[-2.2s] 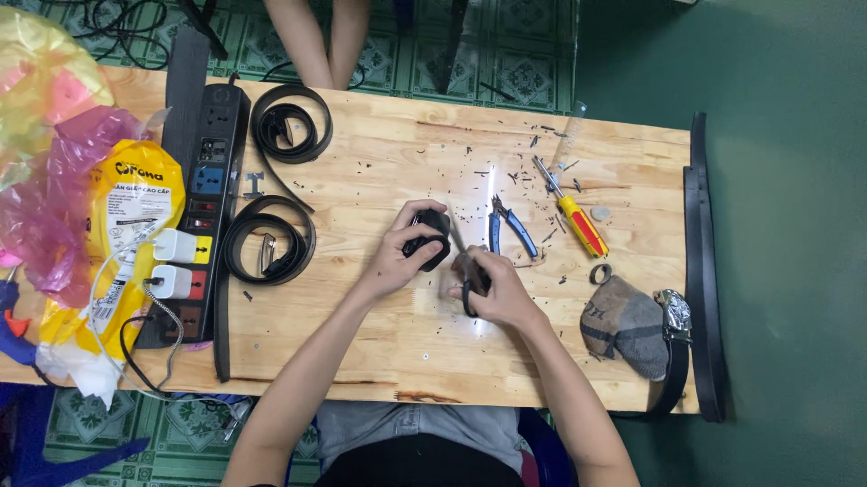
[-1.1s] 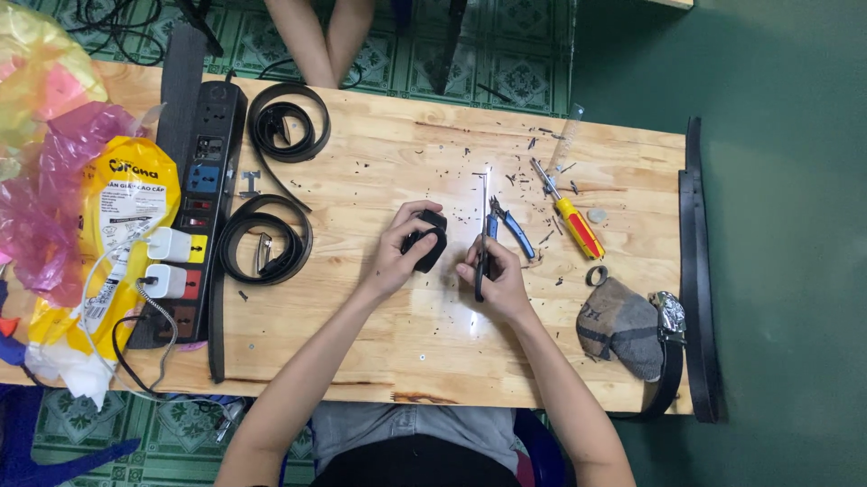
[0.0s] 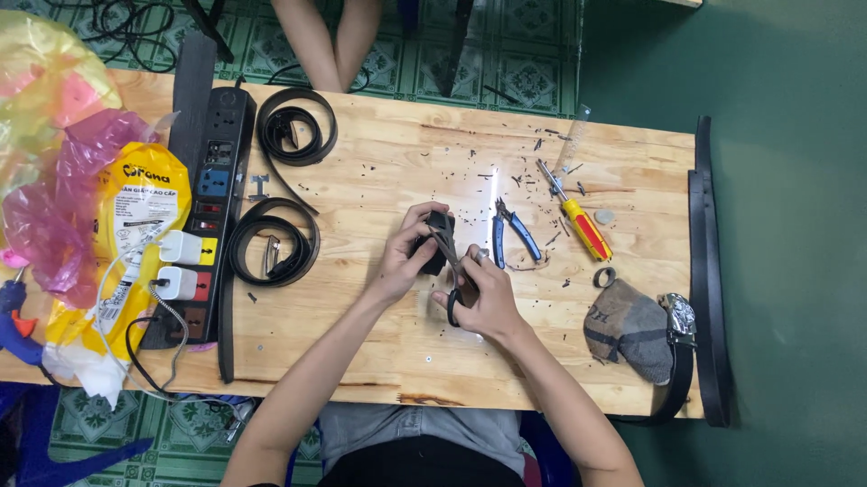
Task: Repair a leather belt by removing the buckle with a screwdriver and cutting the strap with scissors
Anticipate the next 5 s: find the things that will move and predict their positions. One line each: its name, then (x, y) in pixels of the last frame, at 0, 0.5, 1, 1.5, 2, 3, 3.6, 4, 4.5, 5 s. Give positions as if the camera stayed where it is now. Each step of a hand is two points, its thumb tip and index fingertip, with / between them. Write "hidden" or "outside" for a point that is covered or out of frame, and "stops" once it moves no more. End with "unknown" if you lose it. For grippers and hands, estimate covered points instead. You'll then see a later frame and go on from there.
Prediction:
black-handled scissors: (457, 268) (456, 268) (456, 267) (456, 268) (455, 267) (454, 266) (470, 261) (468, 260) (478, 252) (483, 252)
left hand: (437, 238)/(444, 243) (436, 236)/(444, 245) (438, 240)/(442, 246) (440, 240)/(443, 249) (438, 240)/(442, 247) (440, 241)/(443, 248) (435, 238)/(443, 242) (429, 226)/(433, 232) (442, 237)/(441, 241) (460, 255)/(455, 236)
right hand: (431, 293)/(462, 284) (434, 295)/(461, 285) (437, 295)/(463, 284) (434, 296)/(462, 285) (433, 295)/(462, 285) (432, 295)/(461, 288) (443, 287)/(469, 276) (440, 287)/(460, 279) (449, 269)/(457, 261) (454, 265)/(459, 261)

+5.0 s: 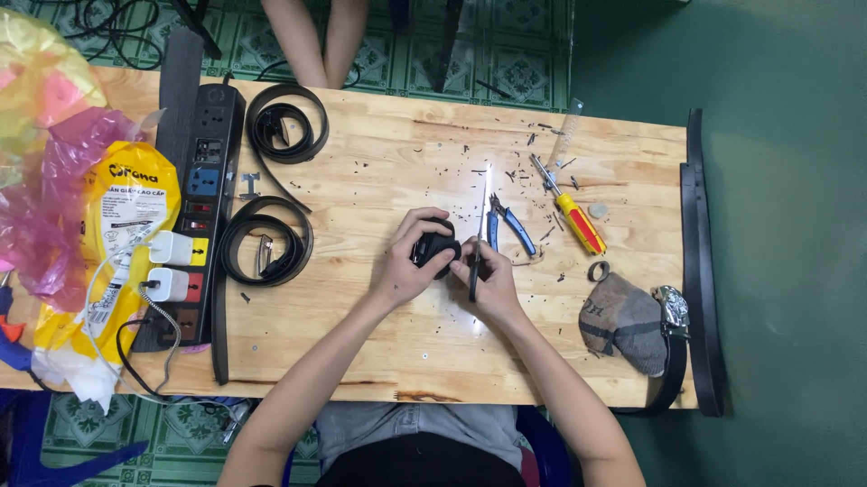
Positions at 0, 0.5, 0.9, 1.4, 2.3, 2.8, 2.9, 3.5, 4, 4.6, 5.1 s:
coiled black leather strap: (436, 248) (444, 249) (443, 239) (436, 249) (443, 268) (454, 275) (452, 278) (434, 270) stops
black-handled scissors: (478, 248) (492, 241) (492, 247) (481, 255) (497, 239) (509, 238) (508, 240) (478, 255) (467, 265) (468, 255) (459, 253)
left hand: (455, 251)/(450, 232) (460, 269)/(456, 220) (460, 262)/(441, 214) (451, 258)/(439, 238) (436, 265)/(466, 231) (469, 272)/(471, 243) (467, 266)/(470, 244) (441, 236)/(440, 256) (432, 237)/(440, 244) (426, 227)/(434, 241) (426, 230)/(431, 244)
right hand: (449, 261)/(454, 257) (463, 252)/(465, 248) (455, 261)/(463, 259) (441, 268)/(462, 258) (466, 252)/(476, 242) (480, 242)/(486, 238) (481, 244)/(485, 240) (448, 277)/(464, 259) (448, 296)/(452, 277) (449, 285)/(459, 262) (440, 281)/(453, 268)

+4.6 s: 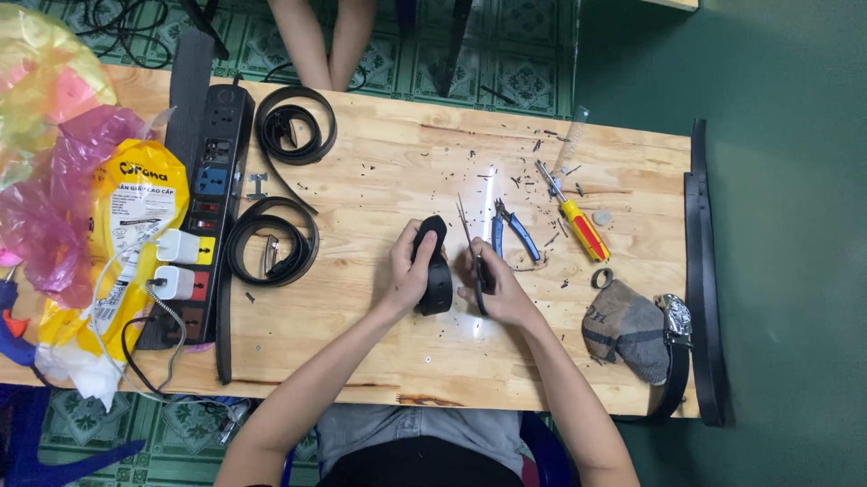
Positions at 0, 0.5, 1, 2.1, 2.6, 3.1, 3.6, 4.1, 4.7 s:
left hand: (433, 231)/(440, 245) (433, 234)/(438, 248) (434, 235)/(436, 251) (440, 242)/(450, 247) stops
right hand: (454, 289)/(465, 266) (446, 285)/(459, 273) (457, 295)/(468, 277) (438, 306)/(461, 281) stops

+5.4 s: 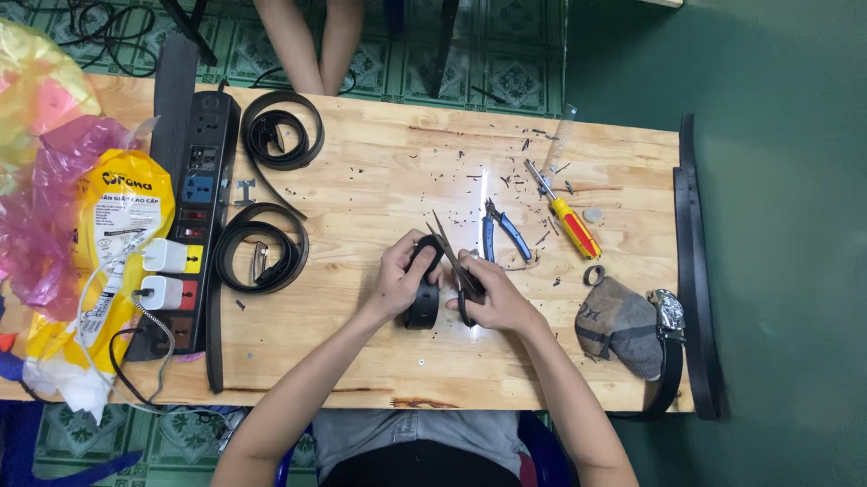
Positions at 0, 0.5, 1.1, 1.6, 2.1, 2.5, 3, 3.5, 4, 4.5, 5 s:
left hand: (433, 246)/(438, 256) (442, 253)/(446, 266) (440, 251)/(445, 262) (443, 254)/(449, 265) (447, 256)/(451, 268) (444, 256)/(456, 259) stops
right hand: (442, 305)/(460, 287) (441, 313)/(466, 292) (442, 307)/(469, 290) (442, 311)/(467, 289) (447, 309)/(470, 289) (448, 310)/(473, 287) stops

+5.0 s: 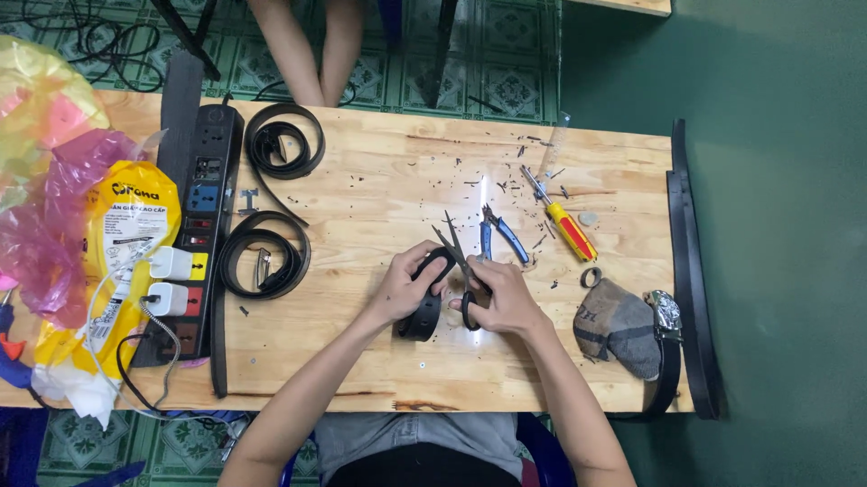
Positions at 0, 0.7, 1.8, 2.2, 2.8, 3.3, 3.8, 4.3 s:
black-handled scissors: (466, 271) (473, 263) (465, 261) (458, 271) (447, 279) stops
left hand: (443, 257)/(455, 263) (437, 254)/(449, 258) (427, 251)/(442, 240) (433, 257)/(444, 262) (439, 266)/(445, 269) (438, 264)/(443, 274) (430, 260)/(443, 265) (430, 263)/(442, 270)
right hand: (448, 307)/(477, 292) (451, 290)/(476, 281) (462, 280)/(463, 254) (458, 291)/(459, 260) (435, 307)/(455, 295) (439, 314)/(460, 303) (428, 315)/(454, 303) (442, 324)/(453, 309)

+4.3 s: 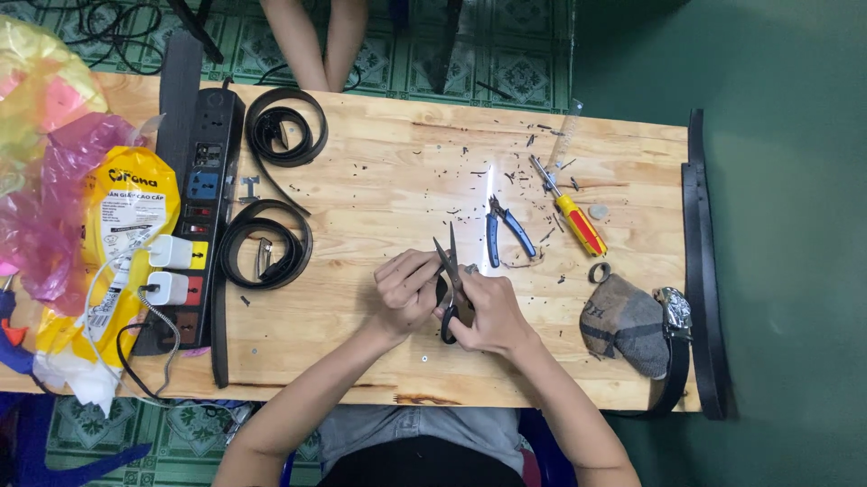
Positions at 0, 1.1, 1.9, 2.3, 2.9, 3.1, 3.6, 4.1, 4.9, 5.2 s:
black-handled scissors: (452, 279) (451, 280) (453, 279) (454, 279) (467, 277) (456, 280) (456, 282) (455, 281) (459, 278) (472, 273)
left hand: (434, 258)/(447, 265) (440, 256)/(447, 253) (442, 256)/(447, 263) (444, 256)/(449, 264) (432, 249)/(443, 241) (435, 252)/(442, 244) (445, 254)/(451, 262) (443, 254)/(450, 260) (441, 257)/(452, 257) (421, 243)/(435, 236)
right hand: (446, 320)/(458, 305) (430, 311)/(461, 301) (441, 312)/(461, 304) (446, 317)/(461, 305) (442, 309)/(468, 296) (433, 313)/(461, 304) (433, 314)/(462, 303) (446, 311)/(461, 304) (453, 313)/(465, 305) (445, 301)/(473, 296)

